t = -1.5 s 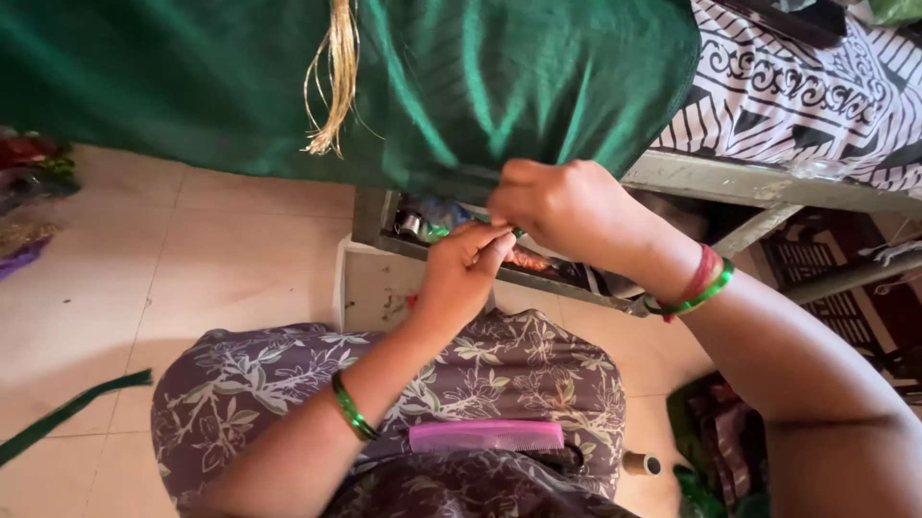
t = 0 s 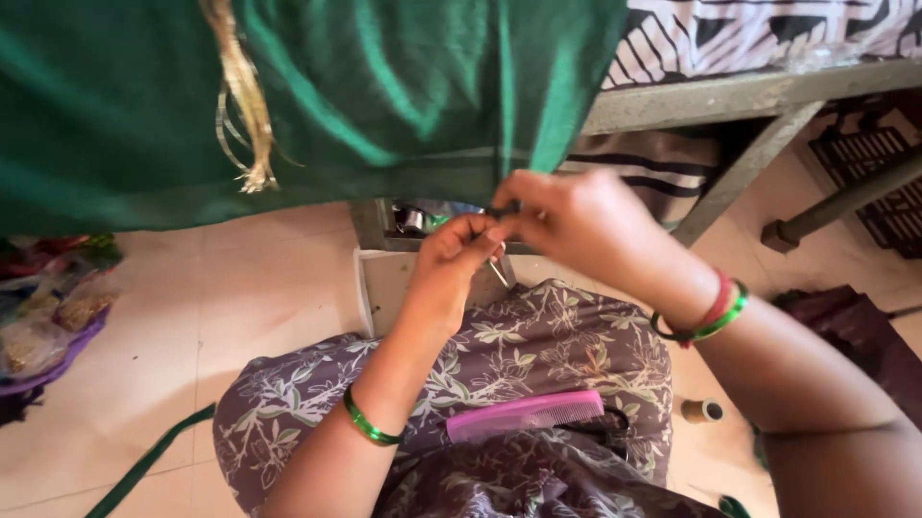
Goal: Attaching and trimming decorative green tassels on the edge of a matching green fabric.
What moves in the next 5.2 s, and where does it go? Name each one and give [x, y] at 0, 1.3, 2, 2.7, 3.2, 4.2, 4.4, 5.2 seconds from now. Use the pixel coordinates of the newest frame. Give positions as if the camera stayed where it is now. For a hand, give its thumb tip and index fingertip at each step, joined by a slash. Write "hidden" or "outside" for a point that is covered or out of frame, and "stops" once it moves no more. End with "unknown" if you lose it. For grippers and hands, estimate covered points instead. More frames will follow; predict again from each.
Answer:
green satin fabric: [331, 104] [348, 104] [340, 115] [352, 109] [339, 107] [362, 109] [359, 104] [349, 113]
small green tassel: [500, 213] [517, 232] [514, 236] [515, 232] [516, 232] [518, 231] [517, 241] [503, 216]
left hand: [497, 236]/[501, 235] [513, 244]/[509, 234] [505, 241]/[499, 235] [516, 251]/[514, 244] [495, 236]/[492, 237] [512, 250]/[536, 231] [502, 231]/[522, 198] [474, 214]/[468, 217]
right hand: [507, 227]/[500, 209] [536, 230]/[535, 227] [526, 234]/[520, 233] [553, 256]/[541, 245] [517, 244]/[492, 223] [534, 248]/[532, 243] [538, 243]/[536, 237] [555, 223]/[533, 214]

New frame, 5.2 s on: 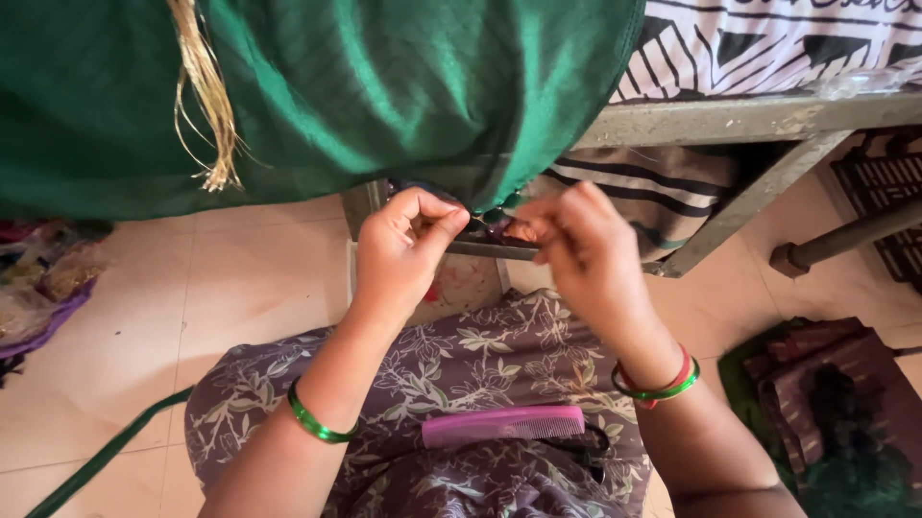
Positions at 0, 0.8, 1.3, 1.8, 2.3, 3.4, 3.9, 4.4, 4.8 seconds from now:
green satin fabric: [331, 98] [331, 99] [318, 92] [321, 97] [316, 103] stops
small green tassel: [493, 219] [498, 230] [503, 218] [518, 214] hidden [487, 229] [487, 224] [485, 229] hidden
left hand: [463, 213]/[456, 217] [471, 219]/[460, 223] [469, 202]/[461, 208] [503, 226]/[497, 221] [471, 220]/[460, 221] [474, 231]/[465, 229] [457, 217]/[454, 221] [455, 219]/[452, 222] [494, 220]/[497, 211]
right hand: [546, 231]/[523, 219] [533, 228]/[538, 230] [542, 223]/[538, 225] [527, 200]/[517, 190] [497, 225]/[477, 207] [502, 234]/[507, 224] [524, 230]/[523, 217] [512, 234]/[504, 224] [531, 229]/[519, 222]

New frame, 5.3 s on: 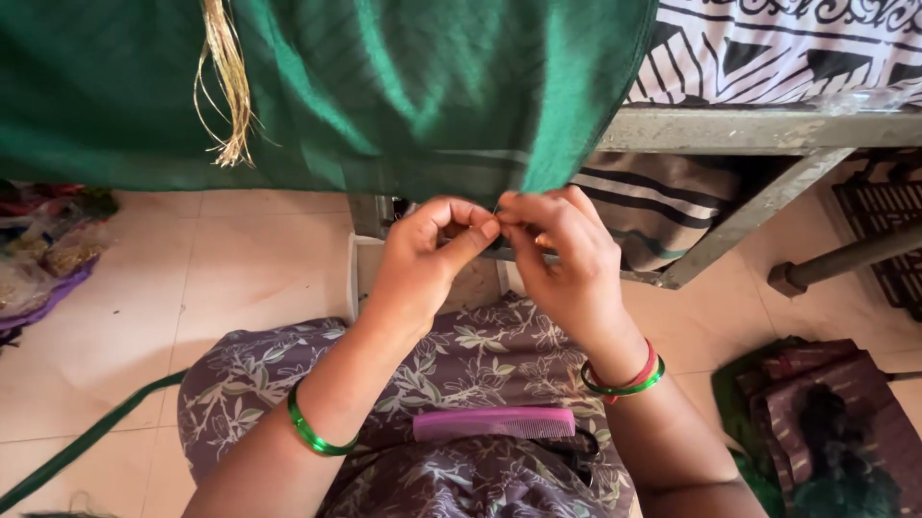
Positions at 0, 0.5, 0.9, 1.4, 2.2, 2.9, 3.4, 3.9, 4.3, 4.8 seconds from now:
black-handled scissors: [575, 445] [575, 445] [575, 445] [568, 461] [563, 473] [586, 330] [593, 321] [541, 277] [457, 241] [476, 262]
green satin fabric: [339, 95] [336, 92] [337, 91] [346, 89] [352, 131] [323, 115] [323, 108] [354, 122] [362, 124] [368, 121]
small green tassel: hidden hidden [517, 234] [514, 233] [490, 211] [488, 229] [489, 217] stops
left hand: [492, 230]/[489, 226] [499, 238]/[495, 238] [482, 216]/[468, 220] [491, 253]/[486, 249] [469, 204]/[463, 210] [466, 221]/[461, 221] [423, 188]/[420, 185] [341, 182]/[350, 186] [345, 210]/[356, 209] [261, 181]/[260, 176]
right hand: [512, 222]/[510, 196] [525, 238]/[518, 222] [544, 225]/[551, 225] [522, 259]/[528, 258] outside/[596, 481] [634, 401]/[611, 390] [605, 387]/[620, 379] [568, 344]/[586, 310] [494, 306]/[530, 270] [518, 326]/[543, 282]

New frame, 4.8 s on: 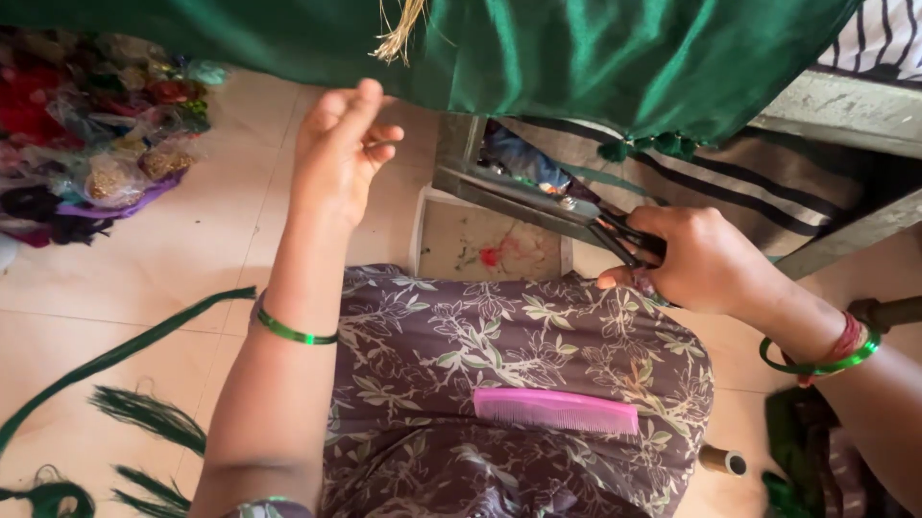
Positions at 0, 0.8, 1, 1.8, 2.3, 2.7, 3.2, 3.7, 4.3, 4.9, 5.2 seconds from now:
black-handled scissors: [579, 210] [573, 213] [625, 233] [622, 207] [588, 200] [579, 192] [611, 266] [761, 269] [690, 216] [667, 214] [665, 215]
green satin fabric: [483, 52] [483, 52] [469, 49] [473, 51] [472, 53] [461, 52] [459, 50] [472, 41] [459, 32] [462, 41] [461, 43]
small green tassel: [614, 151] [614, 151] [614, 151] [614, 151] [614, 151] [614, 151] [614, 151] [624, 176] [597, 167] stops
thin metal needle: hidden hidden hidden hidden hidden hidden hidden hidden hidden [564, 217] [547, 228]
left hand: [372, 96]/[369, 92] [426, 138]/[425, 117] [479, 115]/[486, 118] [487, 149]/[499, 149] [456, 159]/[466, 159] [461, 167]/[473, 170] [462, 204]/[434, 154] [615, 156]/[619, 167] [582, 182]/[592, 183] stops
right hand: [603, 286]/[637, 246] [601, 286]/[632, 252] [641, 309]/[687, 280] [637, 295]/[681, 251] [610, 281]/[644, 234] [609, 271]/[632, 224] [642, 330]/[663, 288] [756, 360]/[816, 324] [702, 299]/[761, 267] [675, 298]/[728, 259] [675, 298]/[724, 272]

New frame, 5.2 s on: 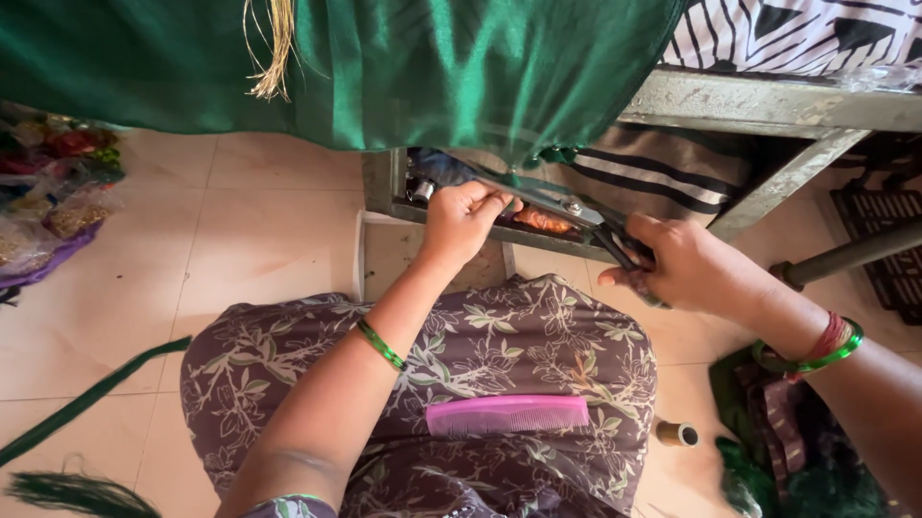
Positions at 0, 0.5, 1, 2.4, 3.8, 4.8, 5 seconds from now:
black-handled scissors: [579, 210] [575, 371] [514, 429] [514, 429] [514, 429] [589, 434] [643, 374]
green satin fabric: [367, 72] [391, 97] [391, 97] [391, 97] [399, 111] [386, 96] [396, 100]
small green tassel: [511, 180] [526, 162] [526, 162] [526, 162] [529, 168] [536, 145] [530, 146]
thin metal needle: [482, 238] [463, 256] [448, 271] hidden hidden hidden hidden
dark green thread tuft: hidden [446, 241] [428, 262] [439, 252] stops
left hand: [506, 195]/[514, 196] [443, 236]/[449, 233] [426, 266]/[430, 263] [410, 259]/[418, 268] [531, 150]/[528, 174] [585, 149]/[576, 160] [584, 154]/[574, 164]
right hand: [602, 284]/[641, 255] [596, 409]/[594, 384] [486, 288]/[484, 274] [554, 272]/[551, 259] [667, 391]/[678, 402] [649, 477]/[623, 438] [661, 436]/[659, 407]

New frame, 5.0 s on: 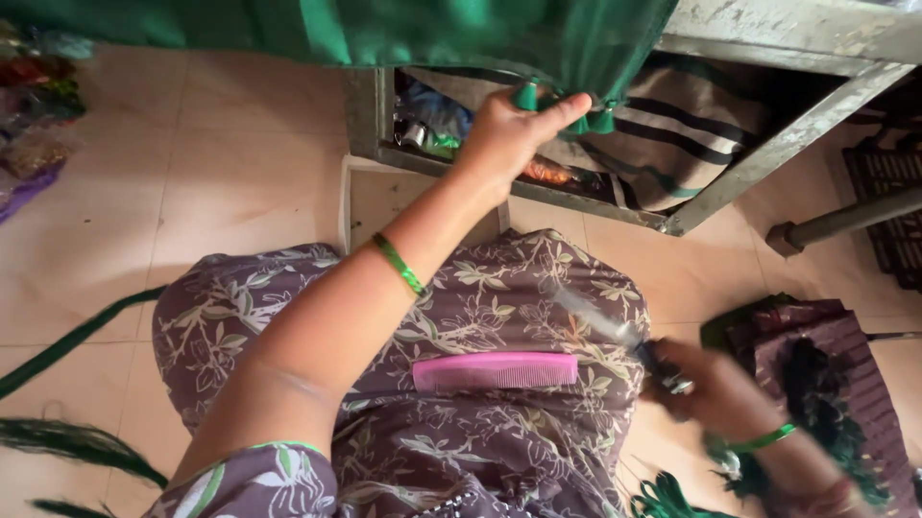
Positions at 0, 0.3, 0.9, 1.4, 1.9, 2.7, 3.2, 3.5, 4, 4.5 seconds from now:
black-handled scissors: [631, 340] [669, 256] [652, 202] [648, 195] [644, 199] [642, 188] [634, 187] [637, 242] [495, 381] [495, 381]
green satin fabric: [382, 33] [355, 32] [368, 31] [363, 31] [365, 26] [360, 26] [359, 26] [363, 20] [372, 61] hidden
small green tassel: [527, 96] [509, 109] [523, 134] [525, 134] [523, 131] [525, 128] [521, 124] [521, 106] [520, 114] hidden
left hand: [586, 106]/[572, 118] [515, 83]/[502, 111] [531, 123]/[525, 136] [532, 123]/[527, 135] [531, 117]/[527, 129] [532, 113]/[527, 127] [526, 110]/[519, 126] [516, 77]/[518, 105] [529, 95]/[519, 118] [515, 165]/[510, 167]
right hand: [644, 400]/[644, 372] [713, 329]/[714, 319] [688, 265]/[696, 234] [689, 271]/[701, 236] [677, 276]/[699, 231] [672, 268]/[696, 225] [672, 261]/[699, 234] [642, 300]/[662, 268] [594, 415]/[575, 390] [677, 447]/[680, 443]

